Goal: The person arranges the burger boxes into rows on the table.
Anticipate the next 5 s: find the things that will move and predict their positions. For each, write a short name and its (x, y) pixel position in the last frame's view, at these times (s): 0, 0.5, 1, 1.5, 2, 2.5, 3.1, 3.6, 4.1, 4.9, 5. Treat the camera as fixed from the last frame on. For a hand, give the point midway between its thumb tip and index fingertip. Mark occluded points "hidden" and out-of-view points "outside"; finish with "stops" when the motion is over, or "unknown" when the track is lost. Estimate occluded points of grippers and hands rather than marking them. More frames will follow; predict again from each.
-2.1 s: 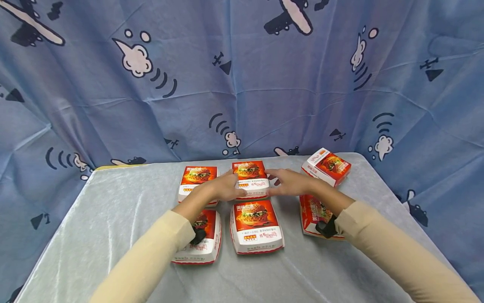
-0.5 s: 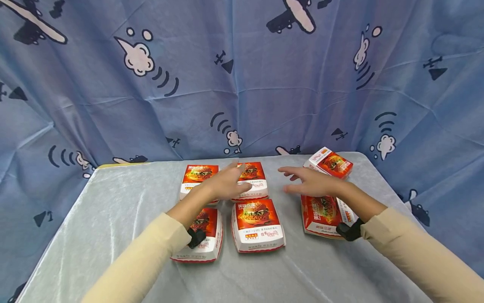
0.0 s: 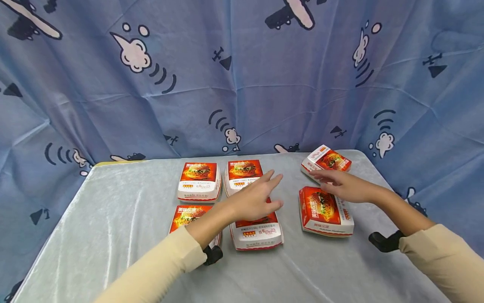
red and white burger box: (326, 211) (326, 211) (326, 211) (322, 211) (321, 212) (316, 213) (314, 211) (314, 213) stops
left hand: (291, 188) (315, 210) (327, 226) (334, 231) (329, 225) (326, 226) (320, 222) (320, 220) (321, 220) (317, 210) (315, 204)
right hand: (321, 181) (340, 190) (339, 194) (337, 195) (332, 195) (330, 195) (327, 191) (327, 195) (327, 198) (334, 185) (338, 177)

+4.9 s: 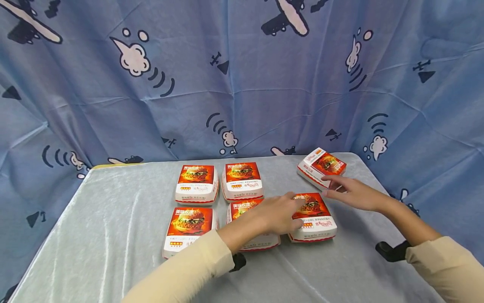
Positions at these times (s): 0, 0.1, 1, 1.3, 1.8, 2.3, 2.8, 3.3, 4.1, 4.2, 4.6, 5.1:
red and white burger box: (322, 168) (322, 168) (321, 168) (317, 168) (305, 170) (299, 172) (296, 173) stops
left hand: (313, 211) (310, 205) (295, 171) (297, 169) (297, 171) (296, 174) (298, 179) (301, 182) (304, 183) (305, 183) (308, 185) (302, 178)
right hand: (329, 186) (333, 178) (339, 161) (335, 163) (322, 165) (312, 167) (309, 168) (308, 166) (310, 172) stops

